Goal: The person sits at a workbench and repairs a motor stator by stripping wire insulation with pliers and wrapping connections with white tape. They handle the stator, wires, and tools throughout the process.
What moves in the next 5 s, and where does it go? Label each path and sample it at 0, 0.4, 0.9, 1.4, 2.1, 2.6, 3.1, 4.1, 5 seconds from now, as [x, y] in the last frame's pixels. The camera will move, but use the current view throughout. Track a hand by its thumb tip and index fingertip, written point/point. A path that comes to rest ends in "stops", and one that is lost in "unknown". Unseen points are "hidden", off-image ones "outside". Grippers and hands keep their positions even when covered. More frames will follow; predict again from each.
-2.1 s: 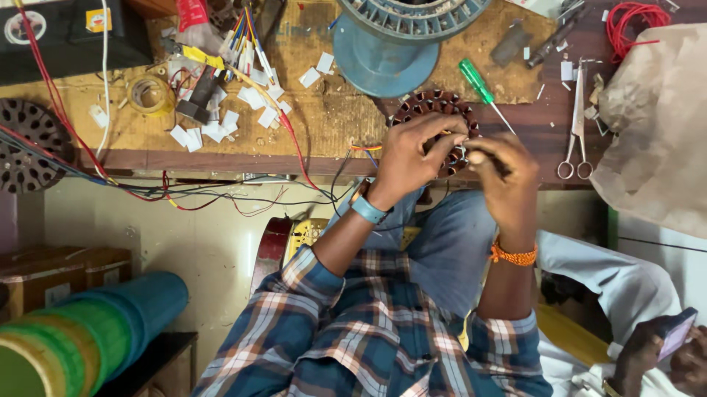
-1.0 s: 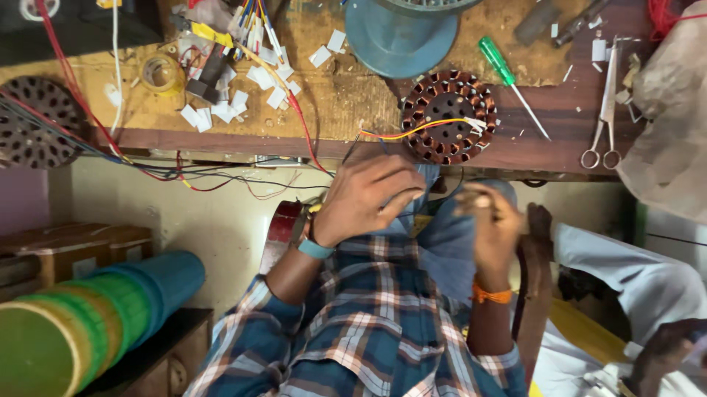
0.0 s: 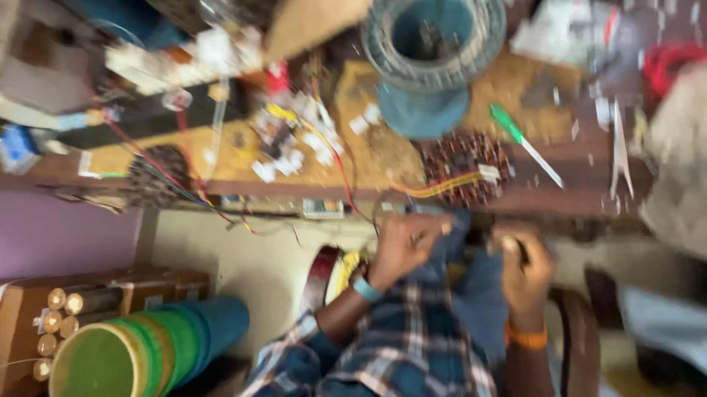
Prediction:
short blue lead wire: [449, 225] [447, 220] [505, 199] [511, 200] [510, 203] [506, 200] [502, 200] [501, 209] [502, 209]
left hand: [441, 228]/[451, 217] [443, 225]/[450, 214] [495, 203]/[509, 188] [503, 203]/[513, 194] [499, 205]/[508, 196] [498, 199]/[508, 194] [498, 202]/[504, 195] [497, 208]/[505, 198] [498, 212]/[504, 202]
right hand: [509, 235]/[501, 234] [488, 220]/[478, 203] [540, 213]/[546, 205] [542, 209]/[551, 200] [523, 193]/[528, 186] [524, 189]/[527, 181] [517, 193]/[522, 184] [513, 219]/[518, 210] [516, 204]/[519, 197]

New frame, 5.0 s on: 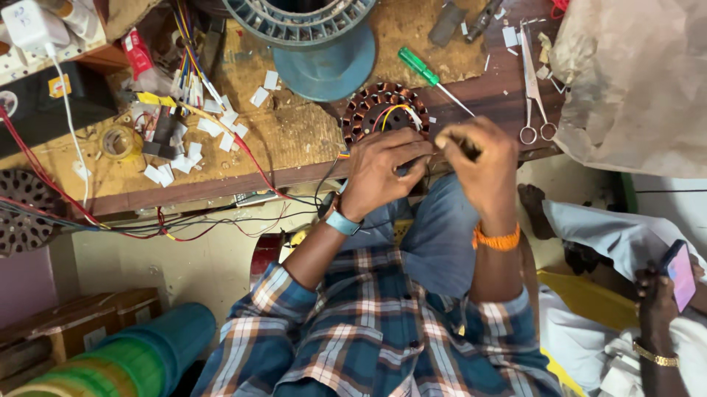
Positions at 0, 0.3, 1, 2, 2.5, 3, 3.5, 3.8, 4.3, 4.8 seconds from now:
short blue lead wire: [429, 154] [413, 161] [418, 162] [423, 150] stops
right hand: [441, 146]/[443, 138] [441, 162]/[444, 154] [437, 163]/[440, 153] [452, 131]/[450, 131] [449, 156]/[444, 142] [447, 159]/[440, 147] [445, 160]/[440, 147] [447, 161]/[440, 148] [447, 161]/[442, 146] [445, 161]/[442, 142]

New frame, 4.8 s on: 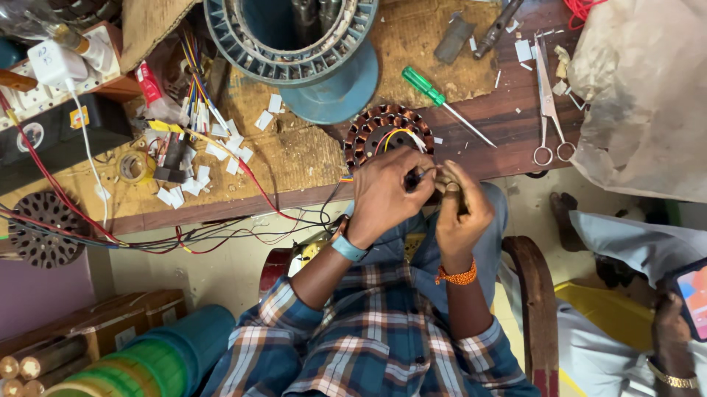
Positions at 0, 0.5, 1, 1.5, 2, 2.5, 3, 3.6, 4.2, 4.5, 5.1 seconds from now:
short blue lead wire: [424, 171] [424, 171] [423, 172] [423, 171] [420, 178] [426, 179] [429, 183] [425, 179] [426, 184] [426, 178] [429, 185]
right hand: [454, 182]/[450, 162] [453, 185]/[448, 166] [453, 184]/[448, 166] [456, 178]/[449, 160] [449, 171]/[448, 166] [444, 174]/[467, 146] [446, 177]/[469, 155] [440, 179]/[449, 172] [451, 184]/[453, 172] [443, 180]/[452, 170] [450, 183]/[442, 190]

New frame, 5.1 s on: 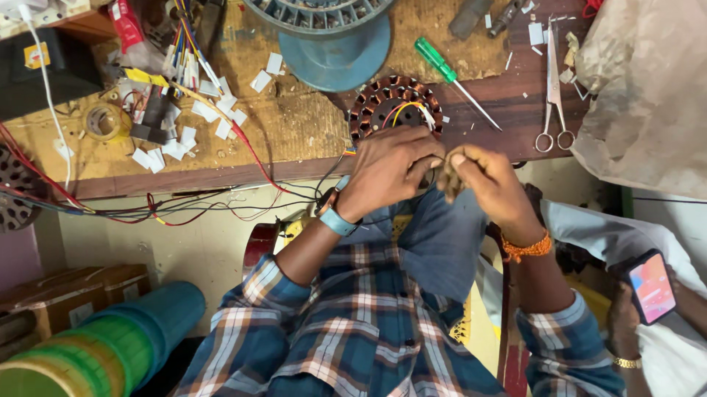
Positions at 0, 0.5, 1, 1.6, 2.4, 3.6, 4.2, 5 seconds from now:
steel scissors: [552, 93] [552, 93] [552, 93] [552, 93] [552, 93] [552, 93] [554, 95] [538, 172]
right hand: [453, 161]/[444, 168] [459, 158]/[455, 152] [452, 162]/[458, 152] [460, 156]/[462, 148] [456, 159]/[460, 142] [456, 156]/[453, 150] [548, 139]/[570, 134] [482, 210]/[501, 188]

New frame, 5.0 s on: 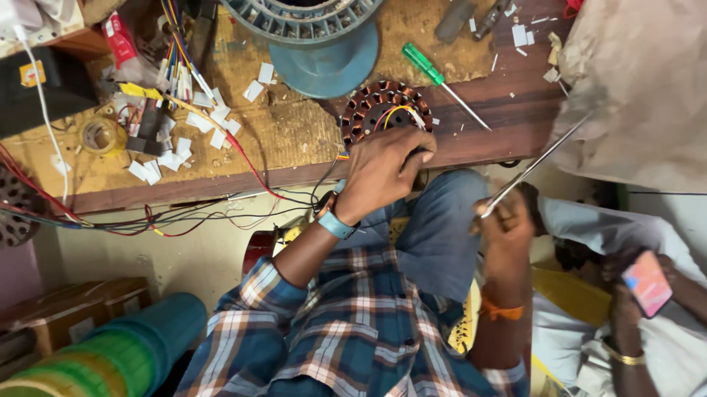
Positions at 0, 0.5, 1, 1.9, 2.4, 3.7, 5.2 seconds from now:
steel scissors: [530, 169] [420, 180] [422, 185] [529, 103] [505, 84] stops
yellow-taped soldering tool with red cable: [139, 92] [139, 92] [139, 92] [139, 92] [139, 92] [273, 179] [496, 127]
short blue lead wire: [420, 151] [416, 152] [417, 155] [412, 155] [408, 156] [408, 156] [428, 132]
left hand: [426, 155]/[428, 146] [419, 155]/[426, 143] [421, 158]/[425, 148] [419, 168]/[419, 158] [355, 238]/[354, 233] [327, 237]/[345, 216] [425, 141]/[427, 124]
right hand: [477, 208]/[495, 185] [389, 216]/[411, 189] [389, 225]/[408, 192] [516, 149]/[540, 142] [489, 141]/[485, 130] [459, 247]/[440, 236] [497, 132]/[483, 120]

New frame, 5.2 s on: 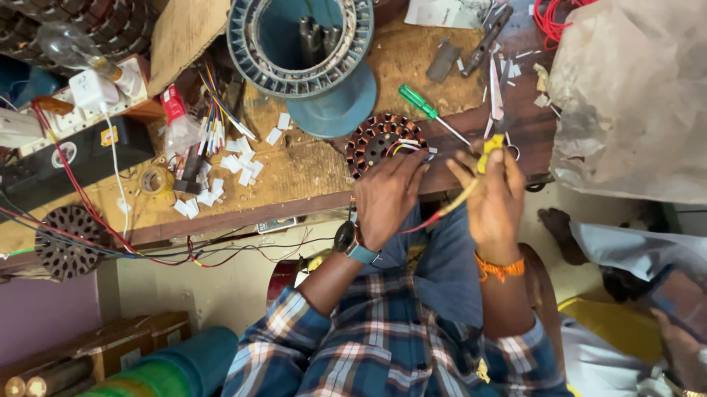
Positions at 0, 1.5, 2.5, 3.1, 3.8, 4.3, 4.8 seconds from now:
yellow-taped soldering tool with red cable: [492, 149] [456, 162] stops
right hand: [496, 154]/[482, 144] [461, 167]/[458, 164] stops

